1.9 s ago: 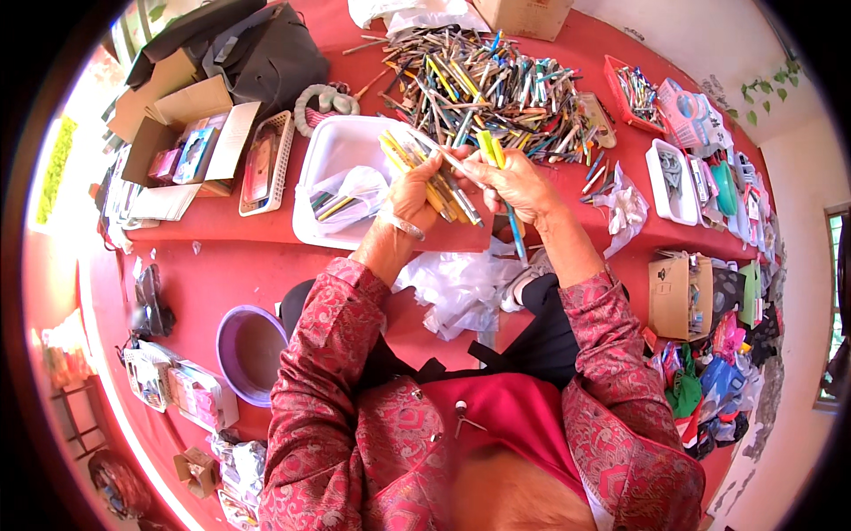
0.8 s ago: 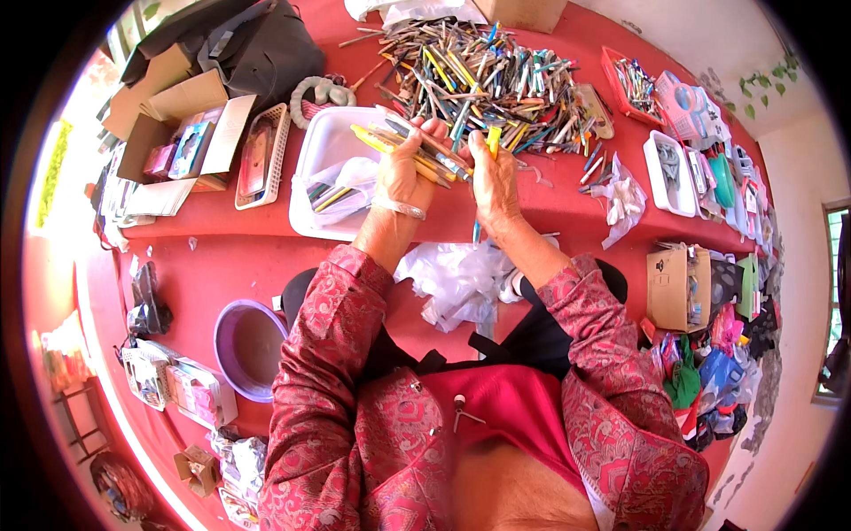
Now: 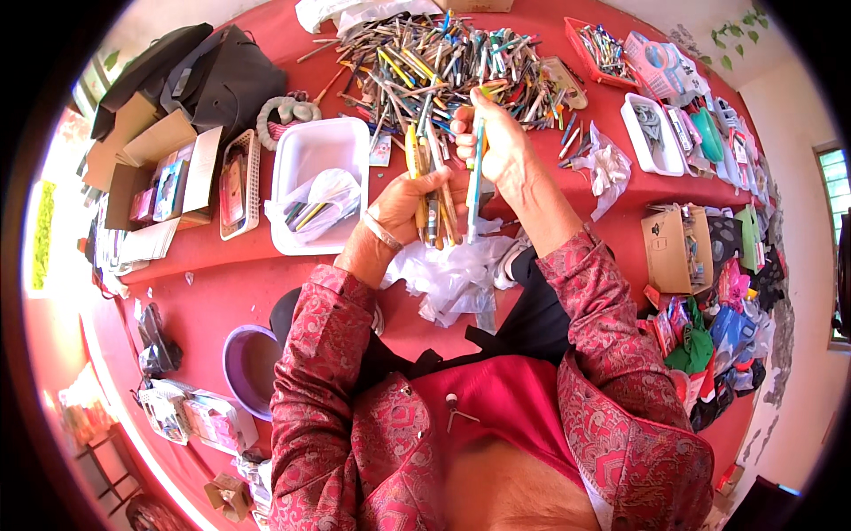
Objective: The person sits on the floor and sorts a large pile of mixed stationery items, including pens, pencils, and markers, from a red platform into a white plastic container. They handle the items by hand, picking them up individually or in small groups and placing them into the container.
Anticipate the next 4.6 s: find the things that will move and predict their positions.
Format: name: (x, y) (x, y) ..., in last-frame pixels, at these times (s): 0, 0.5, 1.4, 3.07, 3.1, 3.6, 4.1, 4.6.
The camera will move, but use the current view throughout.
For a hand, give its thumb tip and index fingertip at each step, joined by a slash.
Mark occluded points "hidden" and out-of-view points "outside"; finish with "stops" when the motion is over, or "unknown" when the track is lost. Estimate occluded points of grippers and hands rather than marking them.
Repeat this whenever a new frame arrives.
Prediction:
bunch of pens and markers: (433, 189) (434, 168) (416, 172) (413, 220) (412, 219) (439, 186) (415, 179) (429, 132)
left hand: (445, 171)/(456, 174) (455, 184)/(460, 178) (432, 174)/(440, 158) (431, 211)/(443, 206) (431, 208)/(441, 201) (450, 224)/(465, 207) (428, 191)/(439, 196) (376, 156)/(419, 144)
right hand: (476, 90)/(462, 115) (451, 108)/(439, 119) (460, 102)/(437, 123) (437, 214)/(391, 189) (442, 209)/(393, 180) (425, 176)/(407, 170) (406, 155)/(401, 151) (414, 106)/(416, 105)

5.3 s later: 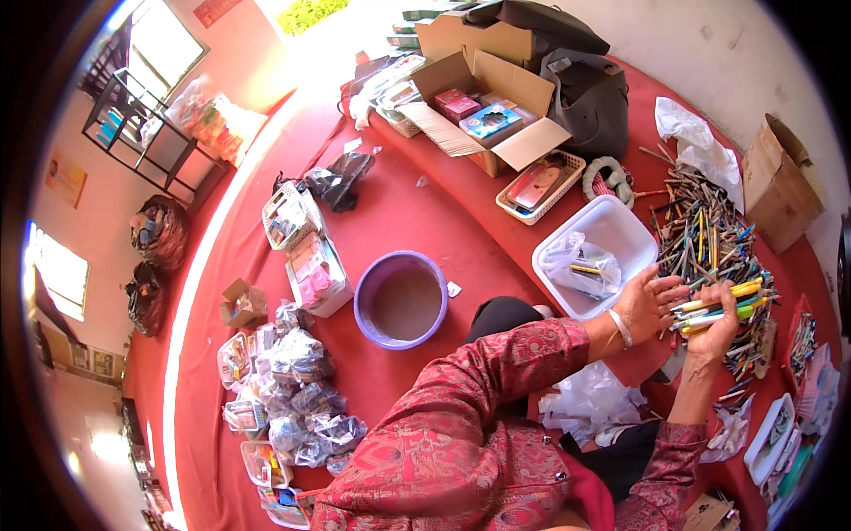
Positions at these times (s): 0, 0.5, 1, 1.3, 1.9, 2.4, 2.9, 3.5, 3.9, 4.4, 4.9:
bunch of pens and markers: (718, 305) (685, 302) (700, 309) (677, 304) (659, 265) (589, 231) (575, 256) hidden hidden hidden hidden
clear plastic bag with pens: (581, 267) (581, 267) (581, 267) (581, 267) (584, 262) (581, 265) (583, 265) (585, 266) (585, 249) (594, 268) (607, 271)
left hand: (660, 266)/(685, 282) (652, 274)/(672, 284) (586, 210)/(580, 215) (577, 229)/(552, 201) (571, 229)/(573, 237) (565, 225)/(570, 220) (565, 220)/(570, 216) (564, 209)/(569, 218) (561, 195)/(564, 206) (571, 246)/(571, 253) (580, 232)/(578, 240)
right hand: (718, 285)/(718, 286) (670, 288)/(676, 280) (700, 284)/(697, 289) (670, 288)/(669, 292) (645, 253)/(647, 257) (574, 238)/(577, 234) (592, 258)/(591, 249) (622, 255)/(622, 252) (632, 237)/(630, 236) (644, 245)/(641, 248) (608, 300)/(610, 300)

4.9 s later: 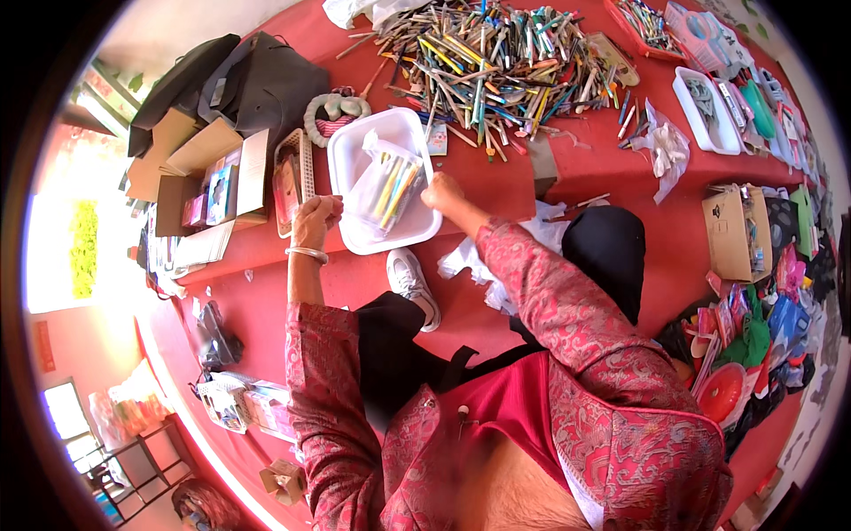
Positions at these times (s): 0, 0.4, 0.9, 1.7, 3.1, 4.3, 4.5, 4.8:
clear plastic bag with pens: (388, 186) (395, 180) (410, 184) (397, 194) (395, 190) (406, 183) (401, 187) (399, 191)
left hand: (330, 196)/(339, 200) (337, 173)/(349, 177) (361, 181)/(372, 186) (360, 182)/(363, 189) (360, 177)/(366, 182) (383, 172)/(375, 171) (364, 171)/(365, 175) (370, 183)/(371, 174)
right hand: (431, 191)/(434, 187) (442, 177)/(445, 173) (446, 171)/(452, 166) (392, 175)/(392, 150) (379, 134)/(380, 142) (383, 150)/(376, 164) (374, 150)/(370, 163) (369, 159)/(366, 153)

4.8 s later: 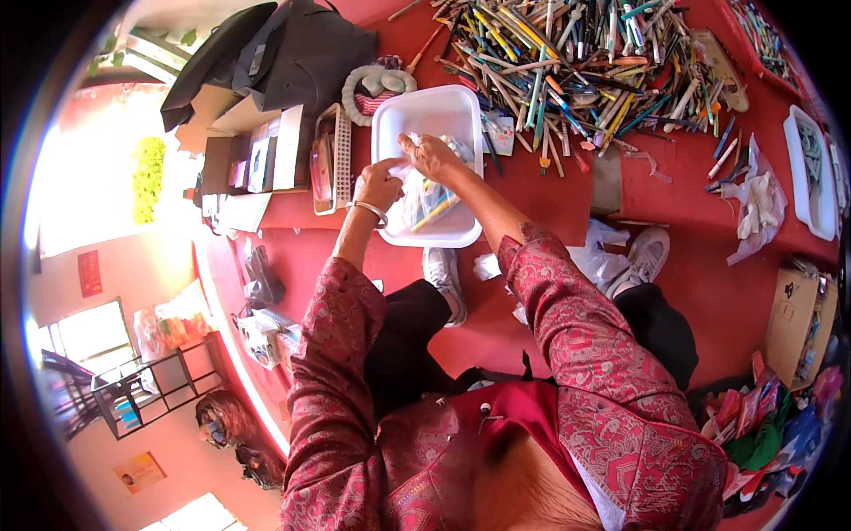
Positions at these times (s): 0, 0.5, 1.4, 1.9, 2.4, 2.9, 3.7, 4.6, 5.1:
left hand: (398, 179)/(404, 166) (407, 166)/(411, 177) (403, 170)/(407, 179) (401, 167)/(407, 166) (388, 181)/(394, 172) (417, 164)/(418, 162) (379, 171)/(381, 168) (393, 154)/(393, 133) (415, 180)/(412, 168)
right hand: (402, 149)/(403, 139) (394, 158)/(405, 159) (419, 164)/(408, 160) (410, 157)/(405, 158) (457, 171)/(459, 170) (411, 148)/(413, 149) (422, 160)/(416, 164) (423, 183)/(423, 182) (419, 173)/(425, 175)

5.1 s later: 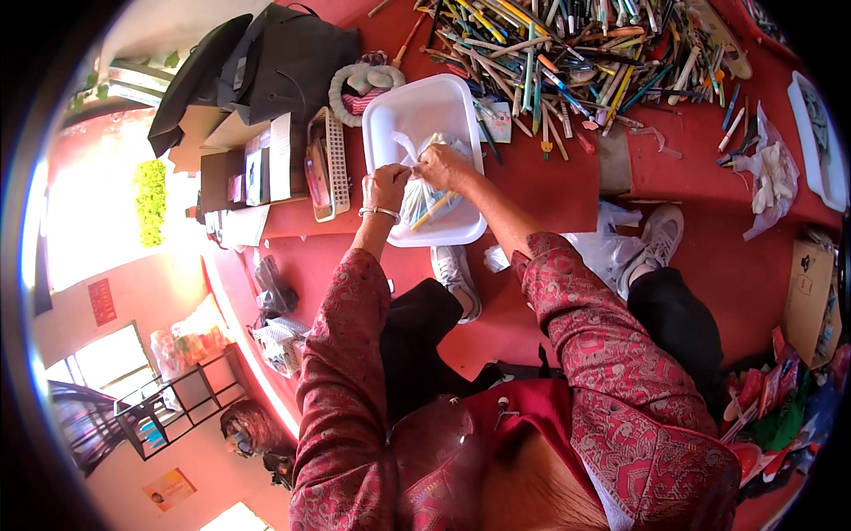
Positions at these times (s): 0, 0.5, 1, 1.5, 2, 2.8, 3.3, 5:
clear plastic bag with pens: (431, 189) (433, 191) (431, 188) (429, 186) (432, 192) (433, 181) (428, 184) (286, 264)
left hand: (412, 181)/(407, 168) (419, 177)/(420, 178) (415, 175)/(414, 181) (420, 178)/(415, 181) (422, 179)/(419, 177) (421, 175)/(421, 178) (401, 182)/(399, 182) (233, 266)/(241, 259)
right hand: (415, 173)/(423, 174) (413, 166)/(419, 168) (421, 175)/(414, 167) (424, 171)/(421, 169) (426, 174)/(422, 169) (425, 176)/(431, 175) (434, 177)/(436, 175) unknown

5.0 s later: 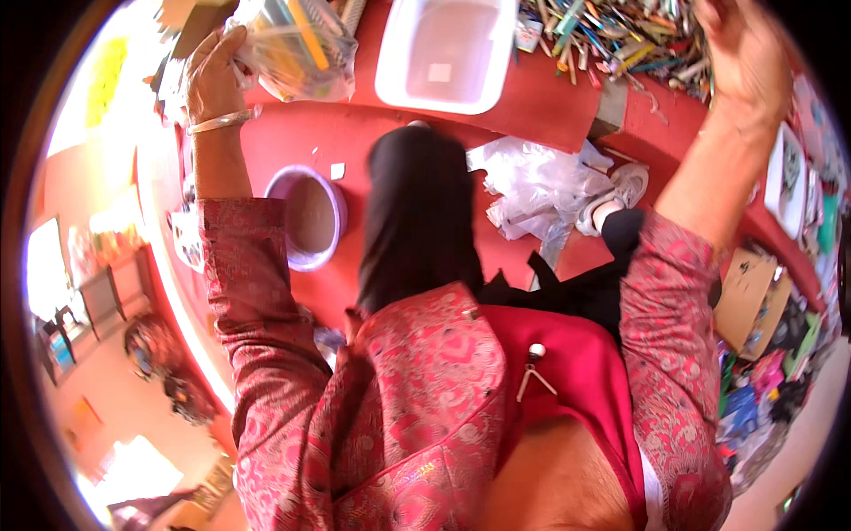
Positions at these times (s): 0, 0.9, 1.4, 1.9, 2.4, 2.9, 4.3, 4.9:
clear plastic bag with pens: (298, 50) (274, 299) (326, 341) (345, 405) (380, 420) (390, 418) hidden hidden
left hand: (238, 34)/(248, 33) (259, 298)/(258, 294) (314, 337)/(310, 337) (344, 405)/(347, 407) (376, 429)/(379, 433) (365, 424)/(367, 425) (532, 134)/(526, 124) (506, 150)/(508, 140)

